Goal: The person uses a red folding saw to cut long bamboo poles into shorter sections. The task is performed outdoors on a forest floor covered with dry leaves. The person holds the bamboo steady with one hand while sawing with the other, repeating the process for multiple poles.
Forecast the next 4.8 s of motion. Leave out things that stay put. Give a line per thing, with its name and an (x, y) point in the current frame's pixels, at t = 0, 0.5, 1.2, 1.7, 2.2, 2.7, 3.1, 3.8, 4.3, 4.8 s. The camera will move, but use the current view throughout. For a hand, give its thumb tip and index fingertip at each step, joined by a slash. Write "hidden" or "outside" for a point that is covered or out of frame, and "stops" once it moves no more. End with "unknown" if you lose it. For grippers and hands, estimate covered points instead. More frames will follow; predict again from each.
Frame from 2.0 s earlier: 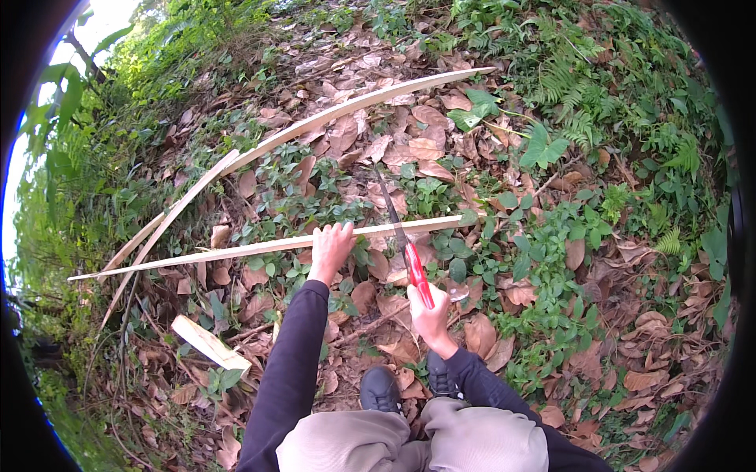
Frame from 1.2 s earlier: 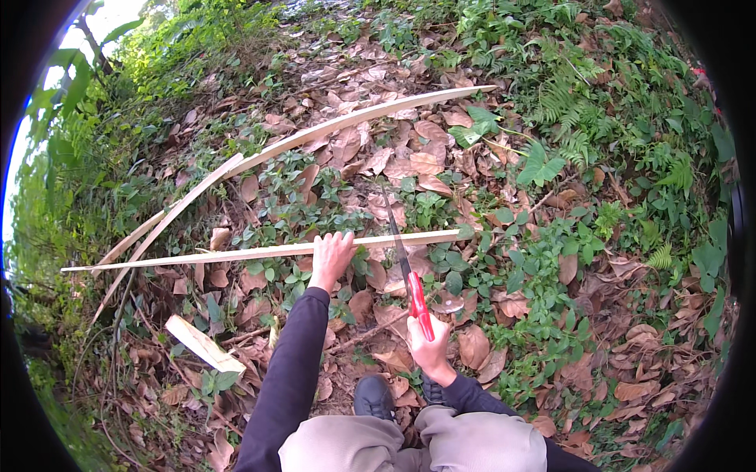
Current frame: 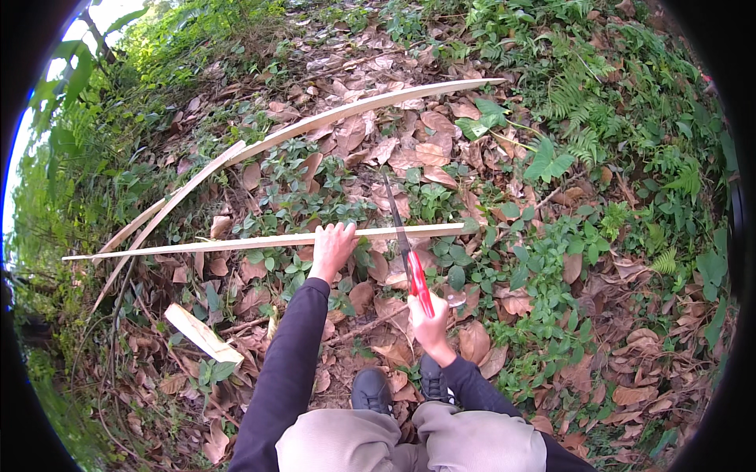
red folding saw: (411, 255) (409, 259) (410, 253) (412, 263) (408, 242) (410, 259) (413, 266) (408, 259) (415, 274) (412, 253)
right hand: (412, 296)/(414, 304) (408, 304)/(412, 313) (411, 297)/(415, 307) (413, 302)/(415, 310) (407, 283)/(411, 295) (409, 300)/(413, 309) (413, 307)/(412, 314) (409, 302)/(412, 311) (415, 315)/(417, 324) (411, 296)/(414, 306)

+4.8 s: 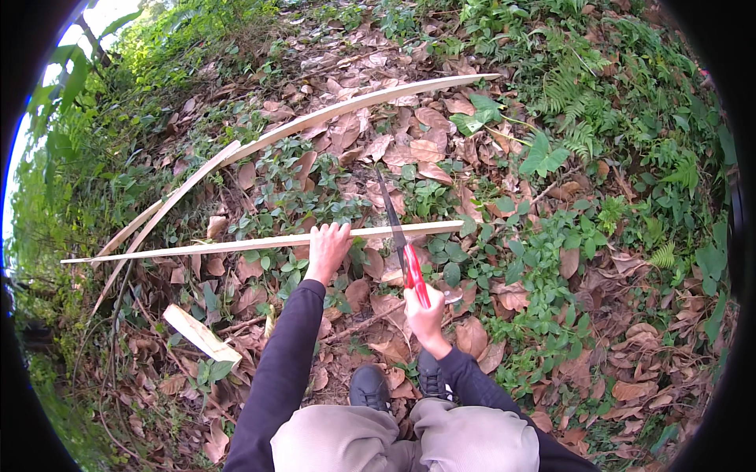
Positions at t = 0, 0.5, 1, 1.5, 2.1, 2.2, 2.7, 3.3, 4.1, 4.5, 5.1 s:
red folding saw: (408, 250) (409, 269) (413, 282) (407, 252) (409, 267) (412, 267) (401, 238) (402, 279) (398, 255) (402, 267) (408, 270)
right hand: (408, 293)/(410, 303) (408, 314)/(410, 321) (410, 325)/(415, 335) (408, 293)/(411, 303) (408, 306)/(410, 313) (411, 305)/(413, 312) (405, 282)/(407, 293) (396, 322)/(400, 331) (402, 301)/(406, 311) (402, 312)/(405, 320) (405, 312)/(408, 320)

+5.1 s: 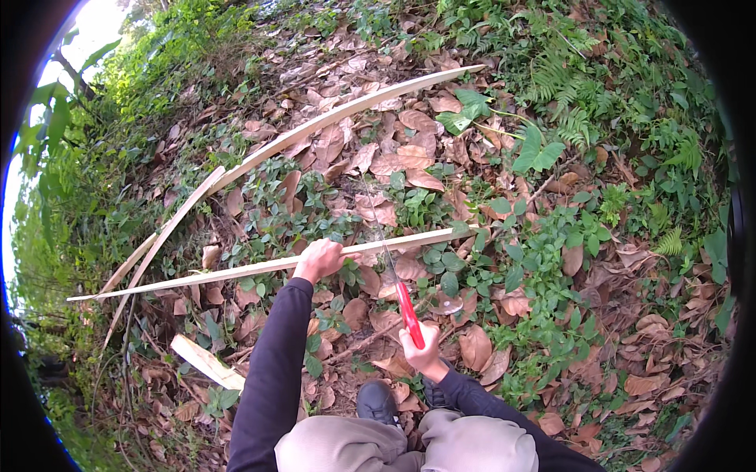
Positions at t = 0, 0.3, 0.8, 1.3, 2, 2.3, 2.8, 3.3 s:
red folding saw: (400, 284) (402, 292) (401, 282) (396, 287) (388, 264) (393, 269) (390, 262) (395, 299)
right hand: (401, 328)/(406, 335) (402, 333)/(407, 340) (402, 322)/(407, 331) (398, 329)/(401, 336) (393, 311)/(399, 319) (397, 315)/(401, 323) (394, 316)/(399, 324) (393, 347)/(398, 355)

